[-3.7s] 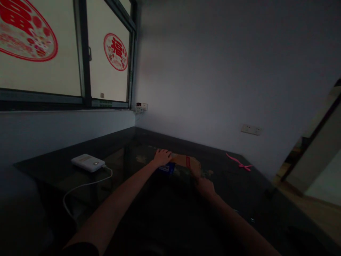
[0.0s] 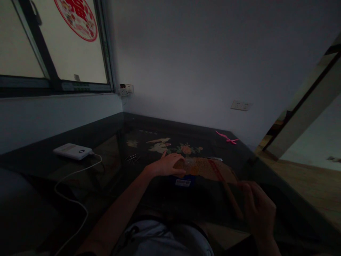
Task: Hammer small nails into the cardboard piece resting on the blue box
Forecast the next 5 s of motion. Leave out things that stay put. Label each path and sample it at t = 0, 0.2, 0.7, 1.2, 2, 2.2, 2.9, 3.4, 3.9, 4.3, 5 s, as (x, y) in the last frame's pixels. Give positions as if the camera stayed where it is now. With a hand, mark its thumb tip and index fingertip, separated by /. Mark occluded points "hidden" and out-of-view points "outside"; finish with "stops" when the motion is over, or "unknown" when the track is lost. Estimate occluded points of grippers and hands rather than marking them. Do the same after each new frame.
bunch of small nails: (133, 159) (133, 159) (133, 159) hidden hidden hidden hidden (161, 184) (158, 183) (154, 180) (154, 180)
left hand: (185, 172)/(185, 162) (179, 156)/(180, 152) (130, 157)/(129, 154) (141, 163)/(145, 156) (153, 169)/(161, 163) (153, 171)/(162, 166) (155, 183)/(165, 176) (159, 190)/(167, 185) (159, 190)/(165, 186) (144, 171)/(146, 169) (146, 180)/(145, 177)
right hand: (239, 185)/(233, 187) (236, 192)/(234, 194) (227, 187)/(227, 190) (227, 186)/(229, 189) (226, 187)/(228, 185) (226, 187)/(227, 186) (226, 187)/(228, 186) (224, 191)/(225, 194) (223, 193)/(224, 190) stops

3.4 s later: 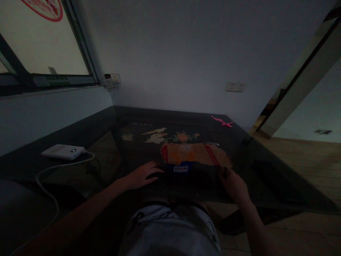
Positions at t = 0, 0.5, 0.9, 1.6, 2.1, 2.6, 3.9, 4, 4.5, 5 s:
bunch of small nails: (159, 173) (155, 172) (151, 170) stops
small metal nail: hidden hidden hidden hidden (147, 169) (147, 167) (144, 152) (146, 151) (167, 131) (167, 135)
left hand: (158, 178)/(165, 173) (158, 178)/(163, 175) (141, 163)/(143, 161) (144, 171)/(143, 169) (145, 170)/(145, 169) (146, 166)/(146, 165) (145, 151)/(143, 149) (147, 150)/(144, 147) (165, 129)/(164, 128) (167, 133)/(165, 133)

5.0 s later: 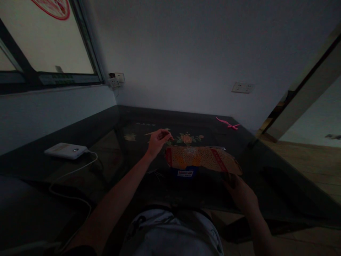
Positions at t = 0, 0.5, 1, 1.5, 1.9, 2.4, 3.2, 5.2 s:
wooden-handled hammer: (230, 179) (230, 179) (230, 179) (230, 179) (230, 179) (229, 180) (227, 178) (260, 155)
small metal nail: (172, 137) (169, 135) (169, 135) (169, 135) (169, 135) (165, 132) (167, 133) (182, 148)
left hand: (171, 135)/(169, 135) (169, 134)/(168, 135) (170, 135)/(168, 135) (169, 135)/(168, 135) (169, 135)/(167, 135) (165, 131)/(164, 132) (167, 133)/(166, 132) (181, 149)/(182, 147)
right hand: (225, 180)/(227, 179) (225, 180)/(227, 178) (225, 180)/(227, 177) (225, 179)/(228, 179) (225, 179)/(227, 179) (223, 179)/(226, 183) (221, 176)/(223, 180) (253, 161)/(249, 155)

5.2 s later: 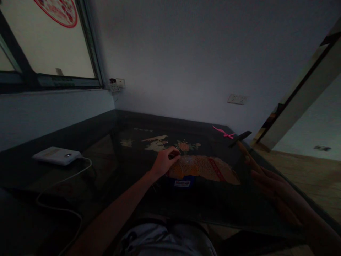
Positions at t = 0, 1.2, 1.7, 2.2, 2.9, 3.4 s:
wooden-handled hammer: (256, 167) (218, 169) (217, 171) (216, 171) (215, 171) (214, 177)
right hand: (249, 173)/(245, 166) (217, 183)/(206, 164) (216, 186)/(206, 164) unknown

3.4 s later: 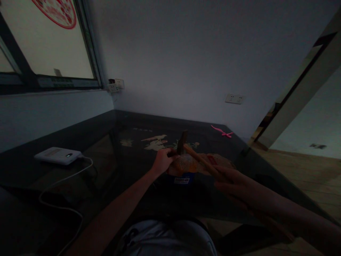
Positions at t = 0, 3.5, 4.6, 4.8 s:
wooden-handled hammer: (212, 171) (224, 171) (237, 184) (239, 185)
left hand: (179, 156)/(178, 154) (178, 155)/(179, 154) (152, 179)/(154, 177) (152, 177)/(153, 177)
right hand: (214, 182)/(203, 165) (232, 189)/(222, 172) unknown

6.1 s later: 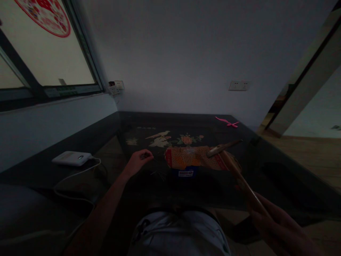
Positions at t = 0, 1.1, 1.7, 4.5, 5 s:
wooden-handled hammer: (240, 178) (229, 175) (229, 176) (217, 165) (218, 165)
small metal nail: (152, 157) (182, 139) (184, 148) (183, 151) (184, 152)
left hand: (154, 157)/(152, 158) (182, 142)/(181, 136) (184, 147)/(185, 146) (183, 150)/(183, 149) (184, 151)/(183, 150)
right hand: (254, 208)/(242, 189) (228, 193)/(224, 177) (226, 194)/(222, 179) (220, 179)/(208, 159) (218, 176)/(208, 157)

